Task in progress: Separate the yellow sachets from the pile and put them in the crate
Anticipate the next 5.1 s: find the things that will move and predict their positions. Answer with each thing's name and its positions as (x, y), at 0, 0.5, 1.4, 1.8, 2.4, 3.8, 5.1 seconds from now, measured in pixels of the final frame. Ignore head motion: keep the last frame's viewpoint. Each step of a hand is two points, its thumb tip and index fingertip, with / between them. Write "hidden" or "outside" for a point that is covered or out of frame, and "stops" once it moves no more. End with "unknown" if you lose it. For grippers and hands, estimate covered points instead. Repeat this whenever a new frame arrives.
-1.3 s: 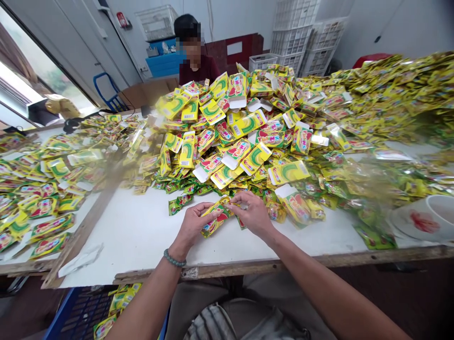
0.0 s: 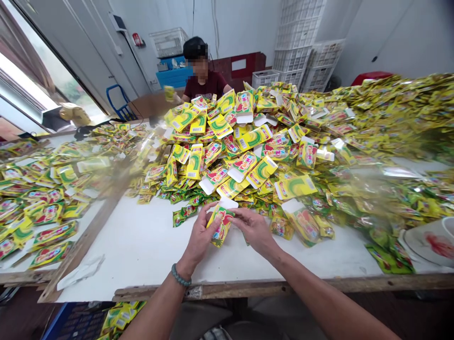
yellow printed carton: (221, 226) (222, 229) (222, 234) (218, 232) (219, 233) (216, 237) hidden
left hand: (220, 216)/(215, 203) (223, 217)/(217, 209) (223, 219)/(219, 211) (218, 215)/(214, 209) (216, 217)/(217, 211) (218, 222)/(219, 216) (169, 260)/(166, 253)
right hand: (231, 218)/(227, 213) (230, 219)/(226, 206) (231, 220)/(223, 216) (227, 229)/(218, 213) (234, 223)/(226, 217) (234, 232)/(230, 231) (271, 233)/(262, 226)

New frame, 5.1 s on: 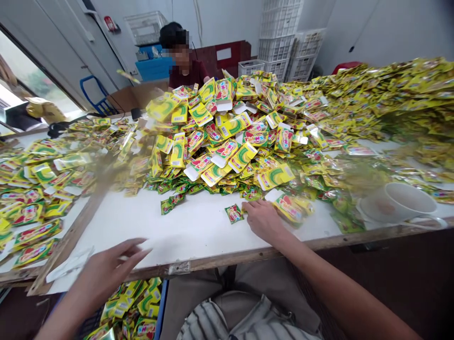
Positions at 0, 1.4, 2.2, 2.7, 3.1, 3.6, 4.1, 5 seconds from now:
yellow printed carton: (216, 173) (216, 173) (210, 164) (210, 213) (210, 206) (217, 217) (213, 217) (213, 213)
small bunch of yellow and green sachets: hidden (217, 198) (231, 185) (221, 199) (231, 184) (222, 189) (222, 190) hidden
left hand: (157, 241)/(154, 237) (211, 195)/(207, 192) (195, 169)/(201, 164) (206, 193)/(205, 193) (218, 205)/(216, 192) (226, 212)/(222, 208) (225, 210)/(222, 203) (224, 209)/(221, 203)
right hand: (252, 212)/(245, 206) (220, 192)/(229, 196) (232, 183)/(233, 183) (220, 195)/(219, 194) (227, 183)/(227, 181) (223, 190)/(221, 188) (221, 193)/(224, 189) (216, 202)/(216, 205)

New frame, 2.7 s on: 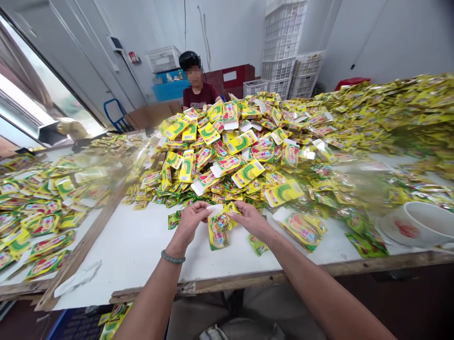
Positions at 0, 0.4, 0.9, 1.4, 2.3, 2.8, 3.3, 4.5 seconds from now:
yellow printed carton: (217, 230) (217, 222) (224, 234) (220, 234) (220, 230) (215, 216) (220, 223) (215, 223)
small bunch of yellow and green sachets: (228, 215) (238, 200) (229, 205) (229, 206) hidden hidden hidden hidden
left hand: (214, 209)/(212, 209) (226, 222)/(224, 207) (234, 229)/(229, 224) (233, 228)/(230, 219) (231, 226)/(228, 220) (221, 210)/(205, 198) (226, 217)/(216, 203) (216, 209)/(212, 203)
right hand: (227, 212)/(226, 210) (234, 199)/(235, 197) (231, 207)/(229, 204) (229, 209)/(232, 205) (223, 218)/(223, 221) (224, 211)/(225, 204) (227, 209)/(228, 213) (223, 212)/(217, 204)

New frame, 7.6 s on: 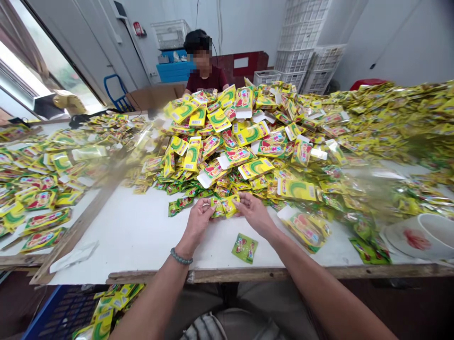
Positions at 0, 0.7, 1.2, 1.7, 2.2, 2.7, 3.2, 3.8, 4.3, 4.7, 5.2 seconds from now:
yellow printed carton: (212, 173) (212, 173) (212, 173) (212, 173) (212, 173) (212, 173) (202, 172) (215, 203) (223, 223) (222, 219) (221, 217)
small yellow sachet: (231, 205) (228, 204) (232, 202) (233, 203) (230, 203) (233, 205) (240, 199) (230, 208) (236, 201) (228, 200) hidden
left hand: (220, 204)/(213, 203) (227, 215)/(221, 198) (229, 215)/(223, 205) (229, 216)/(221, 207) (231, 215)/(224, 208) (227, 210)/(218, 210) (188, 178)/(182, 178) (220, 201)/(213, 195) (229, 215)/(230, 208) (228, 210)/(229, 201) (230, 212)/(228, 198)
right hand: (231, 202)/(233, 199) (230, 200)/(236, 203) (227, 204)/(229, 208) (229, 202)/(230, 201) (226, 201)/(235, 209) (225, 207)/(227, 207) (233, 201)/(234, 197) (225, 210)/(222, 204) (230, 205)/(236, 208) (230, 202)/(228, 199) (229, 201)/(229, 204)

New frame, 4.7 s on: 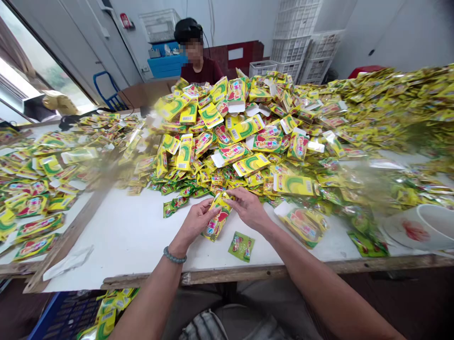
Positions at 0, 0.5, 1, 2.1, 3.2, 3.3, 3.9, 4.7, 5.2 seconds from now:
yellow printed carton: (216, 219) (215, 217) (215, 215) (215, 219) (210, 220) (209, 217) (153, 258) hidden hidden
small green sachet: (180, 202) (180, 202) (180, 202) (180, 202) (180, 202) (180, 202) (180, 202) (178, 202) (224, 215)
small green sachet: (169, 209) (169, 209) (169, 209) (169, 209) (169, 209) (169, 209) (169, 209) (194, 211) (212, 212)
left hand: (222, 209)/(224, 200) (224, 211)/(223, 196) (219, 205)/(211, 192) (218, 208)/(210, 197) (214, 205)/(211, 197) (211, 202)/(209, 195) (165, 237)/(165, 234) (180, 200)/(170, 201) (226, 219)/(218, 218)
right hand: (225, 200)/(222, 197) (224, 200)/(224, 202) (221, 204)/(219, 193) (221, 204)/(218, 202) (220, 208)/(211, 203) (219, 209)/(212, 201) (230, 206)/(232, 213) (233, 236)/(234, 229) (223, 212)/(224, 211)

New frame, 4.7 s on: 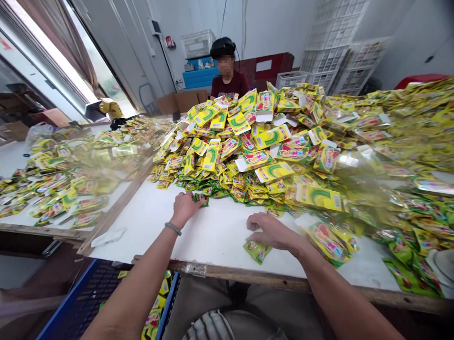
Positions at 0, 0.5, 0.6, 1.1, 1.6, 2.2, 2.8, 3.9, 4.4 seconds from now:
yellow printed carton: (274, 172) (274, 172) (274, 172) (274, 172) (274, 172) (274, 172) (274, 172) (267, 193) (244, 208)
small green sachet: (201, 199) (244, 216) (250, 214) (254, 218) (257, 217) (261, 215) stops
small green sachet: (216, 210) (231, 213) (235, 215) (232, 209) (241, 215) (235, 208) (231, 209) hidden hidden
small yellow sachet: hidden hidden hidden hidden hidden hidden (240, 207) hidden (264, 200)
left hand: (202, 198)/(192, 198) (244, 221)/(237, 219) (246, 220)/(241, 217) (237, 201)/(232, 195) (247, 209)/(244, 209) (239, 201)/(235, 208) (239, 198)/(239, 202) (250, 207)/(250, 212) (248, 208)/(241, 200)
right hand: (250, 240)/(251, 234) (242, 214)/(243, 213) (247, 209)/(249, 211) (248, 209)/(250, 208) (246, 211)/(244, 215) (255, 193)/(252, 189) (250, 203)/(246, 203) (270, 193)/(277, 193) (256, 201)/(254, 200)

